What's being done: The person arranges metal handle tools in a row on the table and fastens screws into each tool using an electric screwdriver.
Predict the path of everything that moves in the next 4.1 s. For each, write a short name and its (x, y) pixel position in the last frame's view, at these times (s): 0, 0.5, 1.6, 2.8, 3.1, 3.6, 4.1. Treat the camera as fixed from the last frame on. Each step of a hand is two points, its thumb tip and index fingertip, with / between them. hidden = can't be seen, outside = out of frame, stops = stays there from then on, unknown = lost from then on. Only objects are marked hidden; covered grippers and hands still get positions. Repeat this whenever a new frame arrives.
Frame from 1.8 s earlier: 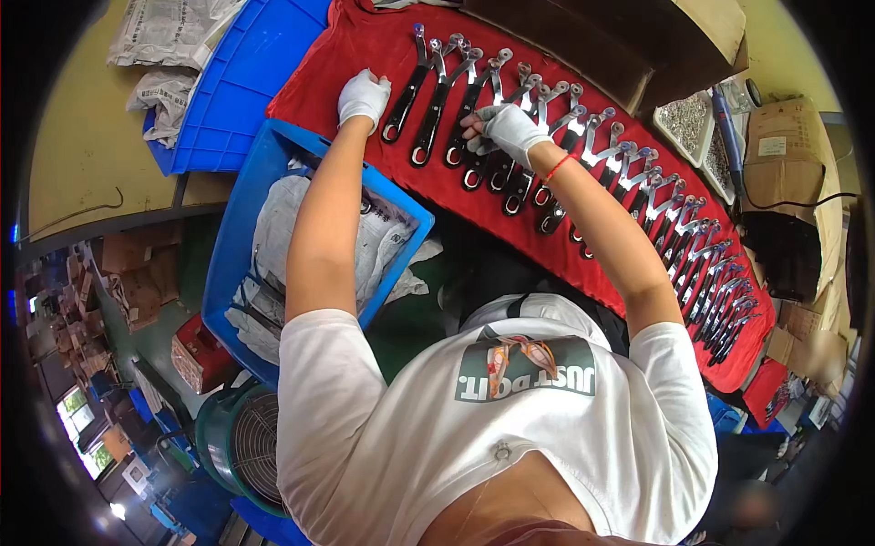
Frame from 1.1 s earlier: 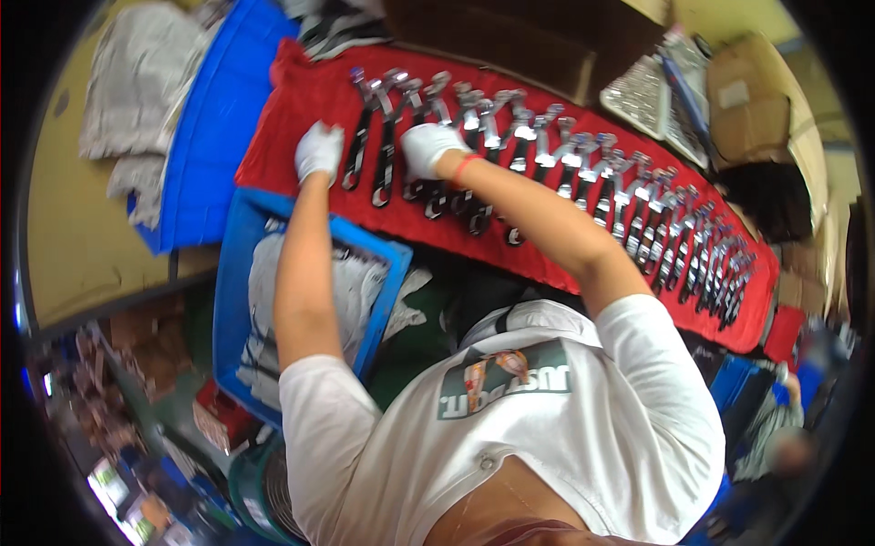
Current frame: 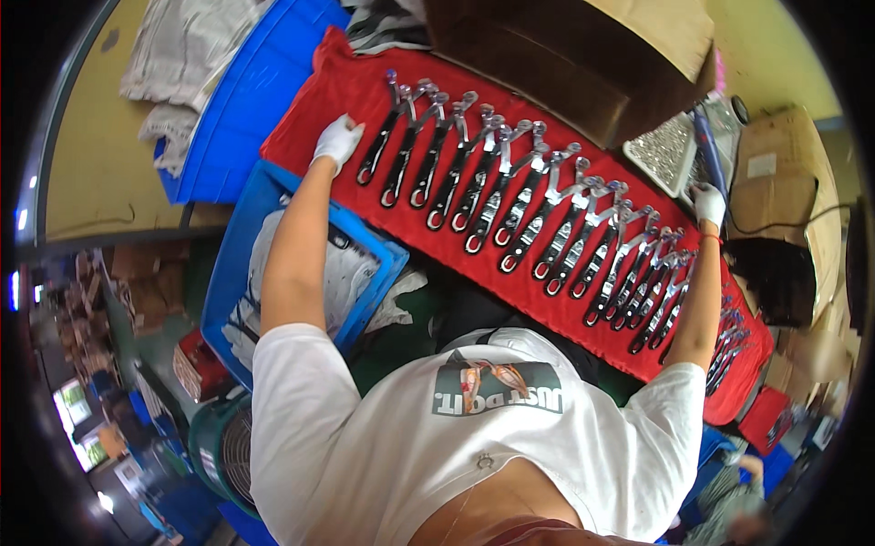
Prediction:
purple corded electric screwdriver: (708, 147) (708, 147) (708, 147) (708, 147) (708, 147) (708, 147) (691, 137)
left hand: (365, 127)/(354, 132) (363, 130)/(353, 134) (366, 125)/(357, 127) (367, 124)/(357, 126) (368, 124)/(356, 126) (349, 128)/(339, 139) (382, 137)/(377, 131)
right hand: (695, 187)/(697, 186) (675, 162)/(673, 164) (401, 184)/(401, 172) (402, 181)/(404, 169) (397, 184)/(401, 167) (567, 125)/(572, 124) (693, 153)/(695, 151)

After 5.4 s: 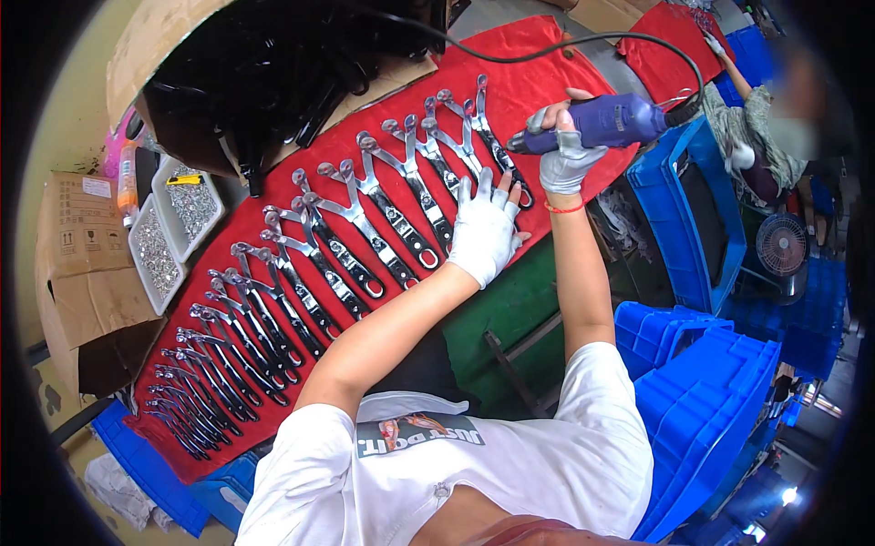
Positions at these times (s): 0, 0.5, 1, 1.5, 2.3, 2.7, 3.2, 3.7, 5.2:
purple corded electric screwdriver: (596, 124) (578, 114) (610, 164) (607, 163) (577, 153) (575, 160) (578, 164) (607, 212) (648, 335)
right hand: (560, 108)/(574, 89) (529, 112)/(546, 89) (579, 154)/(591, 123) (571, 148)/(579, 120) (542, 144)/(552, 113) (550, 150)/(558, 118) (544, 155)/(555, 120) (584, 202)/(596, 165) (659, 325)/(665, 297)

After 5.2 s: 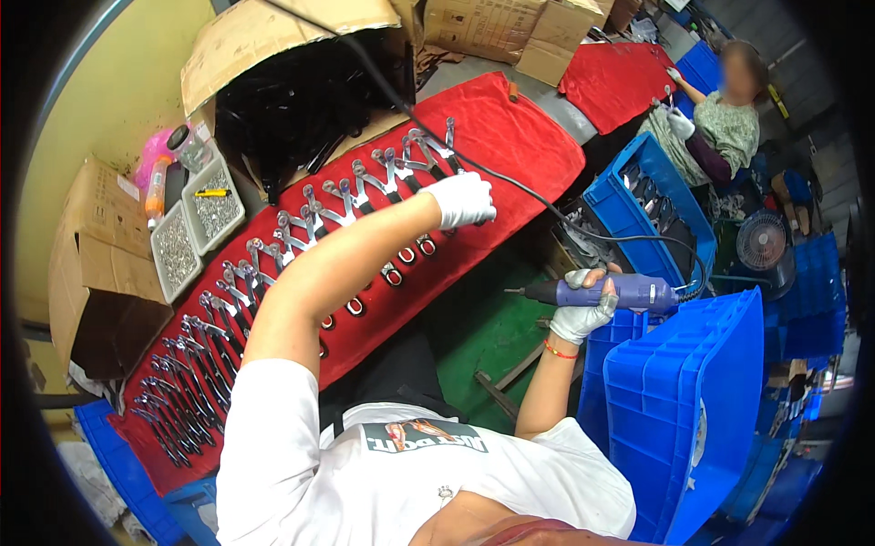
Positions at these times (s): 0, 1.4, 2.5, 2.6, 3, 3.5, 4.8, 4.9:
purple corded electric screwdriver: (604, 292) (591, 308) (572, 312) (567, 307) (565, 287) (541, 276) (591, 219) (580, 200)
Y-shaped metal tool with black handle: (457, 169) (493, 145) (479, 181) (475, 181) (483, 188) stops
left hand: (478, 215)/(479, 216) (491, 181)/(496, 177) (495, 238)/(493, 230) (497, 239)/(500, 230) (226, 204)/(220, 194) (204, 223)/(202, 218) (484, 204)/(483, 195) (484, 212)/(483, 200)
right hand: (613, 283)/(616, 263) (591, 299)/(590, 280) (576, 302)/(575, 284) (570, 299)/(568, 280) (568, 274)/(564, 254) (540, 268)/(538, 245) (586, 205)/(597, 191) (571, 187)/(585, 172)

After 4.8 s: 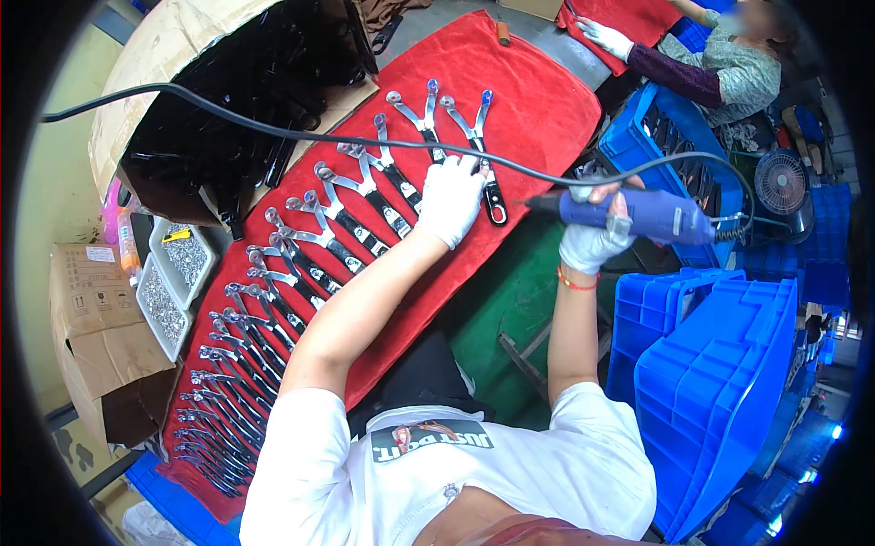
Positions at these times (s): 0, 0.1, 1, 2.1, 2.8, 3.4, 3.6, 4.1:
purple corded electric screwdriver: (626, 214) (613, 190) (546, 113) (465, 125) (513, 163) (510, 172) (501, 176) (479, 169)
left hand: (486, 184)/(483, 173) (487, 194)/(484, 178) (501, 219)/(502, 198) (451, 242)/(440, 213) (447, 232)/(444, 211) (451, 231)/(445, 215) (452, 230)/(446, 215) (447, 260)/(432, 226)
right hand: (620, 198)/(632, 174) (600, 174)/(616, 150) (500, 118)/(511, 98) (422, 136)/(425, 103) (457, 172)/(461, 133) (475, 177)/(473, 138) (462, 186)/(461, 147) (452, 167)/(441, 125)

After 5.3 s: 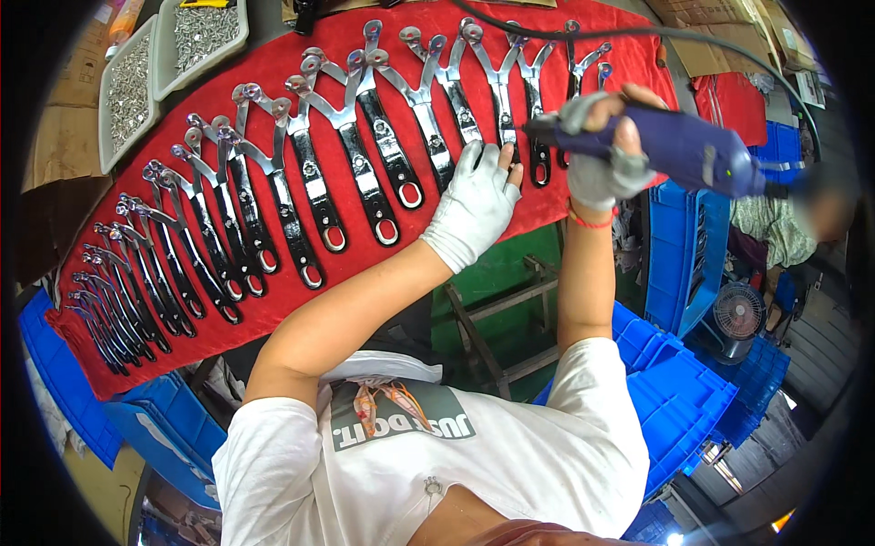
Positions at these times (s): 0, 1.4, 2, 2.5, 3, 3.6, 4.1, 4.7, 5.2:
purple corded electric screwdriver: (649, 142) (644, 187) (642, 185) (646, 168) (611, 114) (616, 126) (622, 181) (616, 186) (594, 149)
left hand: (509, 194)/(515, 165) (517, 185)/(515, 168) (518, 184)/(513, 170) (488, 213)/(494, 169) (481, 208)/(482, 164) (483, 202)/(479, 163) (487, 201)/(482, 168) (486, 201)/(485, 170) (457, 222)/(460, 180)
right hand: (628, 129)/(630, 84) (633, 179)/(636, 126) (631, 179)/(633, 132) (650, 157)/(649, 96) (589, 99)/(586, 48) (576, 108)/(583, 61) (608, 170)/(607, 112) (607, 178)/(609, 124) (585, 140)/(583, 74)

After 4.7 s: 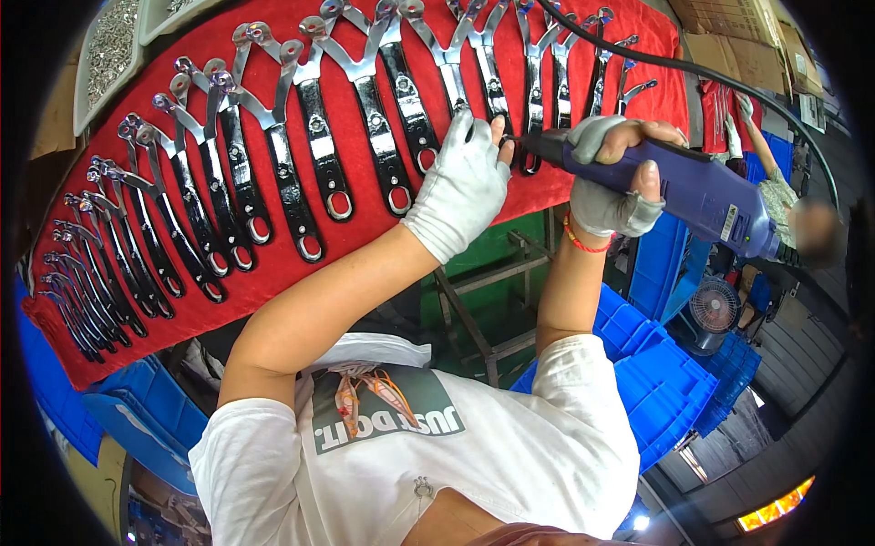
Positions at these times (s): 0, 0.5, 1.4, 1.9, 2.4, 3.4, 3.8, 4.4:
purple corded electric screwdriver: (656, 180) (648, 142) (638, 193) (630, 186) (579, 74) (607, 168) (585, 159) (572, 131)
left hand: (499, 176)/(502, 143) (469, 195)/(478, 151) (464, 189)/(476, 158) (462, 188)/(472, 160) (431, 183)/(429, 137) (439, 182)/(433, 142) (439, 181)/(433, 146) (404, 224)/(403, 175)
right hand: (651, 171)/(655, 119) (644, 133)/(645, 68) (628, 189)/(628, 117) (596, 179)/(595, 114) (530, 50)/outside (592, 164)/(587, 73) (541, 159)/(539, 73) (533, 121)/(535, 26)

